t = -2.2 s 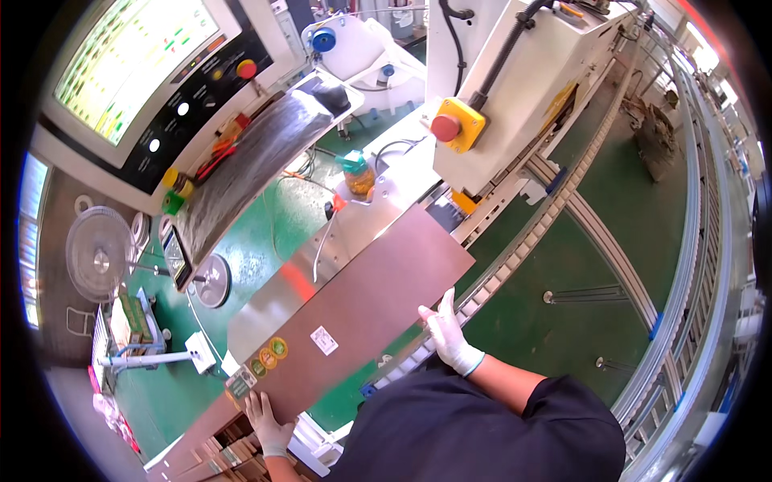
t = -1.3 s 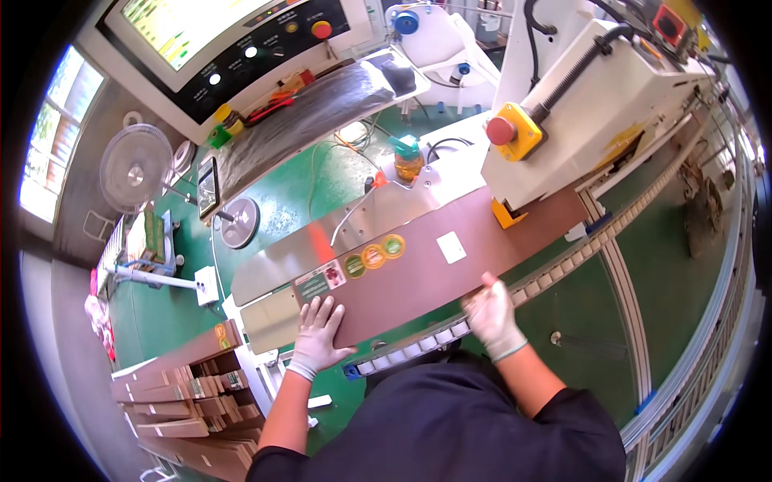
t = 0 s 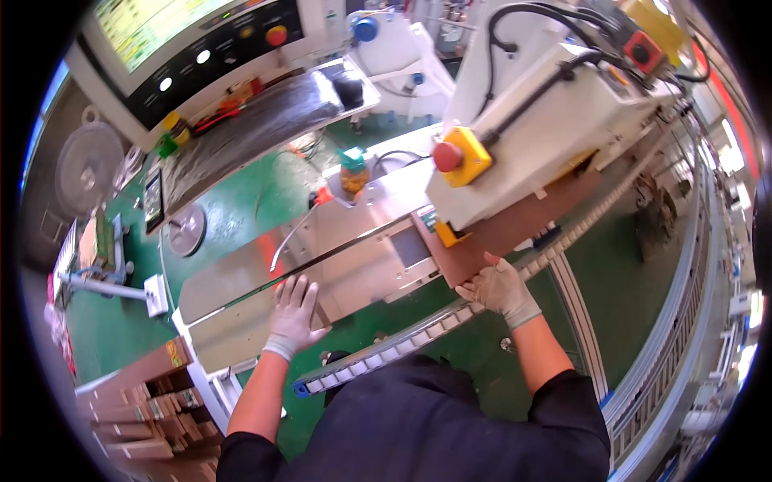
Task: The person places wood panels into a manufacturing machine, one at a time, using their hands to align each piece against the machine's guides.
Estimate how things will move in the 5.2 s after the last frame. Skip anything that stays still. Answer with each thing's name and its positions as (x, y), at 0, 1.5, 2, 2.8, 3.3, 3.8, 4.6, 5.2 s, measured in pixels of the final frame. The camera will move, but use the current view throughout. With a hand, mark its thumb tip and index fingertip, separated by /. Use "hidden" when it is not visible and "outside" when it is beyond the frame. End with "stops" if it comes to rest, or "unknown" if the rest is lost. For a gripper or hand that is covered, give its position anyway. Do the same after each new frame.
brown wood panel with white label: (154, 469) outside outside outside (203, 465) (261, 356) (317, 304) (376, 279)
left hand: (326, 328)/(313, 286) outside outside outside/(253, 481) (245, 414)/(250, 403) (246, 373)/(252, 364) (251, 386)/(214, 349) (317, 356)/(291, 320)
right hand: (488, 253)/(461, 263) (334, 340)/(342, 327) (294, 402)/(294, 391) (316, 438)/(316, 430) (417, 324)/(416, 327) (441, 270)/(425, 269) (380, 311)/(367, 307) (465, 264)/(458, 257)

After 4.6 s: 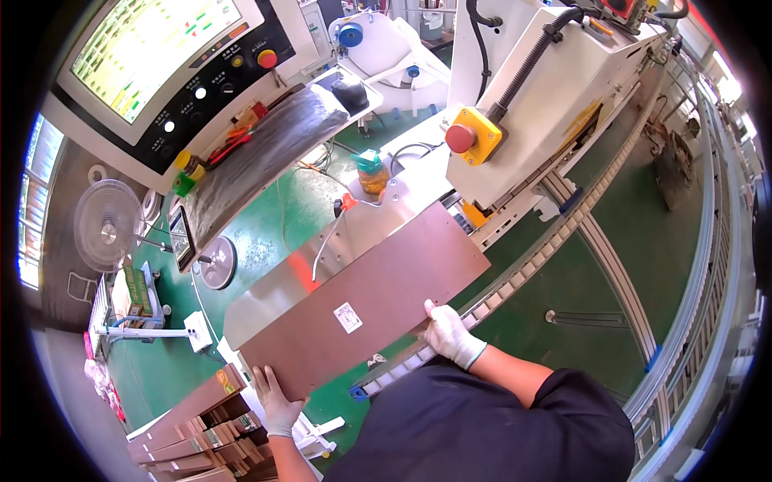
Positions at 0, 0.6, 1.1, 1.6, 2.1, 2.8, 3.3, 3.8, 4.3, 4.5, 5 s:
brown wood panel with white label: (364, 304) (422, 267) (453, 241) (507, 214) (533, 235) hidden hidden hidden hidden hidden hidden
brown wood panel with white label: outside outside outside outside outside outside outside outside (308, 481) (321, 434) (334, 343)
left hand: (306, 397)/(265, 367) (369, 357)/(339, 326) (298, 327)/(292, 319) (298, 325)/(292, 317) (338, 384)/(327, 376) outside outside (355, 474)/(360, 463) outside/(325, 469) (319, 445)/(325, 434) (289, 388)/(292, 377)
right hand: (425, 302)/(412, 300) (501, 243)/(493, 237) (483, 259)/(469, 271) (503, 241)/(483, 241) (395, 366)/(382, 358) (366, 357)/(370, 347) (349, 404)/(343, 400) (350, 454)/(357, 452) (416, 377)/(425, 375) (456, 304)/(460, 309) (464, 257)/(452, 259)

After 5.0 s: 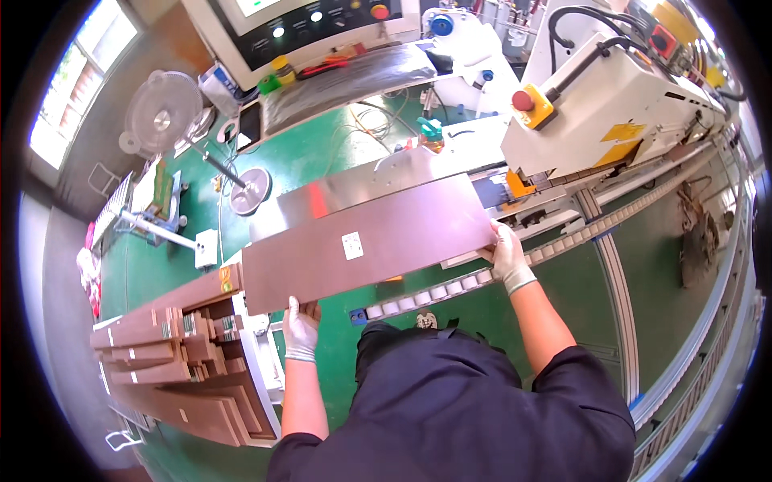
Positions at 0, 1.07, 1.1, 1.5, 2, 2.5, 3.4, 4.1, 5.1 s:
brown wood panel with white label: (367, 241) (426, 208) (429, 206) (466, 199) (505, 209) (554, 187) (623, 179) hidden hidden
left hand: (290, 297)/(297, 289) (330, 311)/(306, 266) (336, 310)/(312, 264) (392, 288)/(372, 243) (337, 249)/(329, 234) (327, 249)/(322, 236) (325, 245)/(318, 231) (305, 416)/(315, 421) (248, 425)/(258, 425)
right hand: (496, 223)/(484, 224) (515, 231)/(503, 246) (520, 231)/(507, 246) (551, 209)/(538, 202) (537, 230)/(531, 228) (532, 226)/(522, 218) (463, 247)/(464, 245) (404, 281)/(412, 281) (364, 309)/(363, 294)

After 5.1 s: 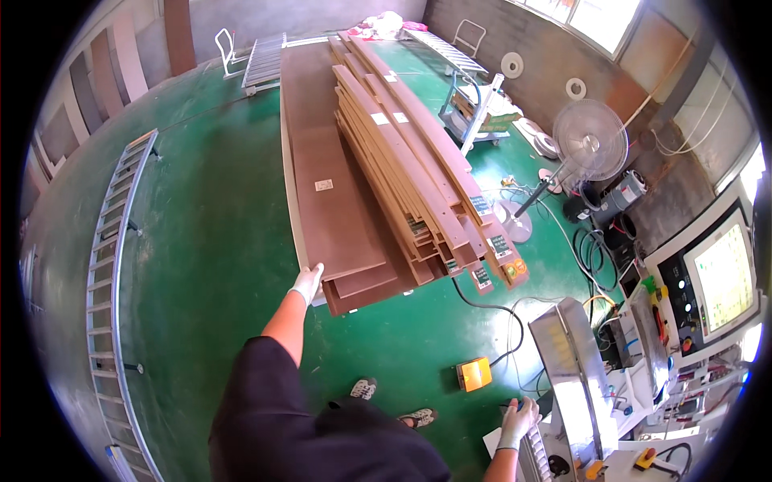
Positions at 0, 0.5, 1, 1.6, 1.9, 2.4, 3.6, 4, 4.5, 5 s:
brown wood panel with white label: (330, 190) (360, 287) (451, 360) (570, 392) (582, 390) (594, 388) (590, 395) (592, 405) (598, 426) (599, 445)
left hand: (320, 264)/(320, 274) (391, 380)/(390, 386) (358, 303)/(368, 305) (487, 333)/(487, 339) (505, 334)/(500, 341) (520, 351)/(511, 361) (498, 330)/(531, 300) (503, 346)/(534, 321) (521, 389)/(548, 363) (556, 391)/(571, 376)
right hand: (514, 403)/(526, 399) (417, 365)/(404, 361) (502, 433)/(495, 429) (566, 457)/(556, 457) (568, 454)/(561, 449) (558, 471)/(555, 460) (558, 440)/(554, 429) (558, 448)/(555, 439) (563, 474)/(559, 467) (554, 456)/(552, 447)

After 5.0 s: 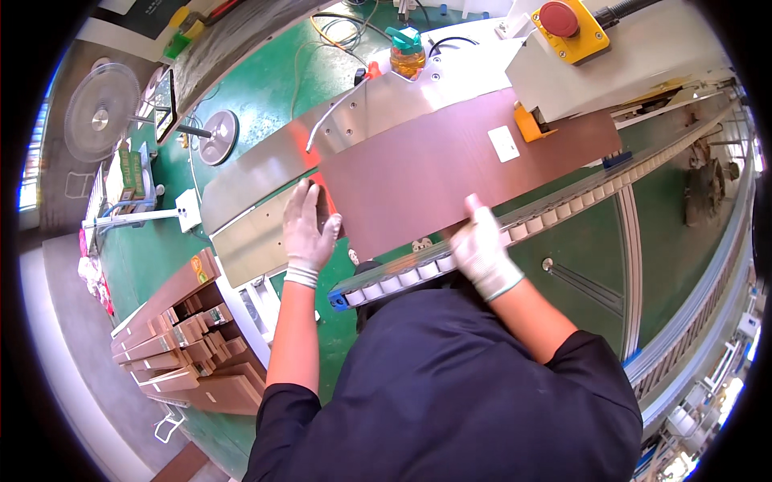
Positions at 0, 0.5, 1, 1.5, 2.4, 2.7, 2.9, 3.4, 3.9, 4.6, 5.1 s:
brown wood panel with white label: (464, 163) (512, 148) (580, 144) hidden hidden hidden hidden hidden hidden hidden hidden
brown wood panel with white label: (212, 395) (212, 395) (212, 395) (212, 395) (214, 402) (223, 407) (241, 411) (265, 403) (269, 396) (294, 291) (301, 234)
left hand: (335, 218)/(314, 188) (338, 213)/(317, 193) (333, 203)/(317, 188) (283, 386)/(276, 385) (269, 401)/(273, 399) (287, 392)/(288, 389) (319, 378)/(325, 370) (272, 405)/(275, 391) (290, 381)/(301, 366) (269, 317)/(277, 302) (274, 285)/(287, 274)
right hand: (476, 195)/(457, 194) (539, 170)/(517, 166) (439, 214)/(427, 207) (381, 266)/(387, 251) (339, 272)/(339, 260) (315, 319)/(313, 309) (311, 363)/(317, 357) (340, 342)/(348, 331) (416, 287)/(420, 267) (468, 187)/(470, 192) (529, 175)/(514, 172)

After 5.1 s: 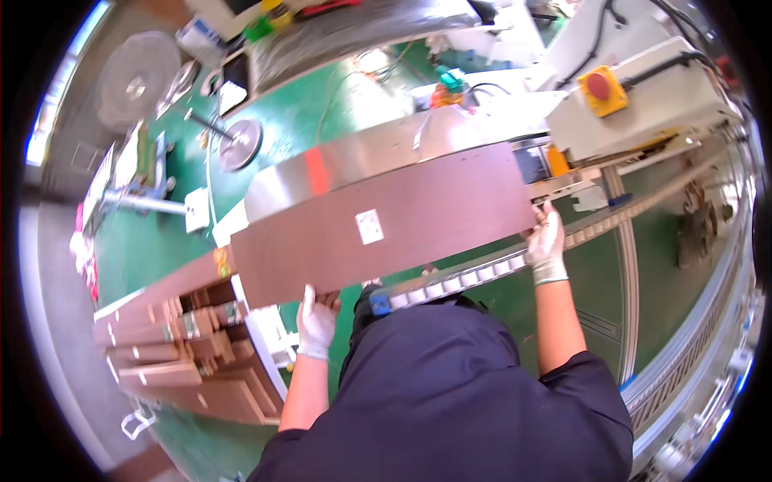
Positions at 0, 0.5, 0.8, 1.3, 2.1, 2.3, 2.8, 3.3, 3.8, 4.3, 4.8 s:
brown wood panel with white label: (384, 222) (417, 210) (462, 201) (549, 191) (545, 174) (565, 176) (603, 220) hidden hidden hidden hidden
brown wood panel with white label: (200, 401) (200, 401) (200, 401) (200, 401) (200, 401) (200, 401) (200, 401) (206, 405) (207, 398) (242, 412) (289, 396)
left hand: (307, 286)/(320, 277) (286, 315)/(266, 275) (311, 297)/(289, 249) (388, 273)/(371, 224) (361, 237)/(350, 219) (361, 232)/(349, 215) (352, 301)/(341, 285) (268, 419)/(275, 415) (260, 406)/(269, 406) (322, 393)/(336, 388) (278, 404)/(280, 391)
right hand: (549, 204)/(536, 202) (484, 225)/(472, 229) (505, 213)/(495, 228) (569, 195)/(559, 191) (570, 207)/(556, 202) (587, 194)/(572, 185) (414, 250)/(409, 239) (387, 266)/(394, 257) (392, 271)/(396, 255) (325, 367)/(335, 363) (377, 350)/(380, 348)

